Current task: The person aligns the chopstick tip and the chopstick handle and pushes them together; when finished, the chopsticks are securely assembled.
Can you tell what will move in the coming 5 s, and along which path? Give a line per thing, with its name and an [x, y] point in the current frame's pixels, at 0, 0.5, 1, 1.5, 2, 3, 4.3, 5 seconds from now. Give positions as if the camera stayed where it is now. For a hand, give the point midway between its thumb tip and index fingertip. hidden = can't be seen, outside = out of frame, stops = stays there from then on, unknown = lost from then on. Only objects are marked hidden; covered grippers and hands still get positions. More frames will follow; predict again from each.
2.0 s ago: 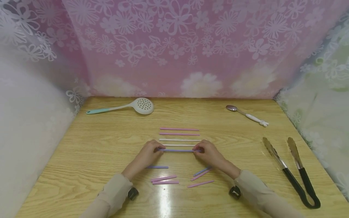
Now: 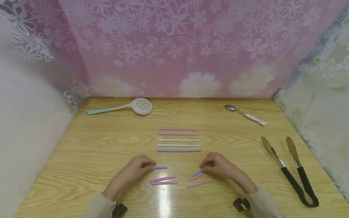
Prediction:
blue chopstick handle: [156, 167] [157, 167] [163, 164] [169, 161] [170, 161] [170, 158] stops
blue chopstick tip: [201, 172] [201, 170] [199, 165] [191, 159] [190, 160] [190, 157] stops
left hand: [159, 165] [158, 167] [165, 164] [171, 162] [171, 162] [171, 159] stops
right hand: [205, 169] [205, 169] [204, 164] [197, 160] [196, 160] [196, 157] stops

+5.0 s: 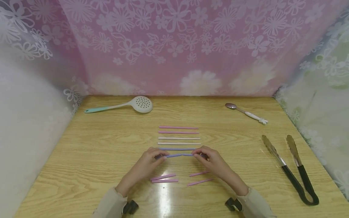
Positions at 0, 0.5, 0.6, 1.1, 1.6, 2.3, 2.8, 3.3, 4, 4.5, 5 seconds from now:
left hand: [172, 157] [173, 156] [173, 156] [173, 154] [173, 154] [167, 156] [166, 156] [166, 156] [165, 158] [168, 175] [167, 177]
right hand: [197, 155] [197, 158] [197, 158] [196, 158] [196, 157] [198, 157] [199, 156] [199, 156] [201, 158] [205, 171] [206, 173]

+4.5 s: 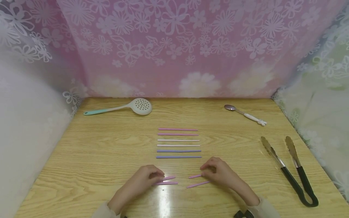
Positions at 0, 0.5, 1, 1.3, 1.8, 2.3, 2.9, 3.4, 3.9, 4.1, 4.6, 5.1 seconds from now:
pink chopstick handle: [165, 179] [164, 179] [165, 179] [166, 172] [169, 167] [169, 167] [171, 166] [170, 164] stops
pink chopstick tip: [198, 176] [198, 176] [199, 174] [197, 170] [192, 166] [191, 166] [192, 167] [191, 167] [191, 165] stops
left hand: [167, 177] [167, 179] [167, 179] [169, 173] [172, 169] [172, 169] [174, 167] [173, 164] [172, 162] [172, 161] [173, 162] [167, 164]
right hand: [204, 172] [206, 175] [206, 174] [204, 171] [200, 168] [199, 167] [196, 168] [194, 169] [192, 166] [193, 165] [196, 165] [197, 165]

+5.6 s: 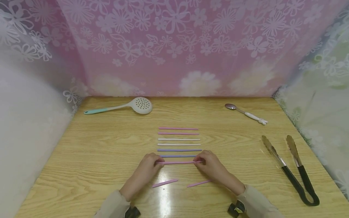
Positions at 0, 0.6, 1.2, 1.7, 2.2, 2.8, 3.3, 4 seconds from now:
pink chopstick handle: [165, 183] [165, 183] [165, 183] [165, 183] [166, 182] [170, 176] [172, 173] [172, 171]
pink chopstick tip: [200, 183] [200, 183] [200, 183] [200, 183] [200, 183] [198, 174] [194, 173] [193, 170]
left hand: [168, 163] [167, 163] [168, 167] [172, 180] [173, 183] [176, 176] [176, 173] [176, 172]
right hand: [198, 163] [198, 162] [201, 166] [202, 179] [203, 184] [202, 175] [201, 174] [197, 171]

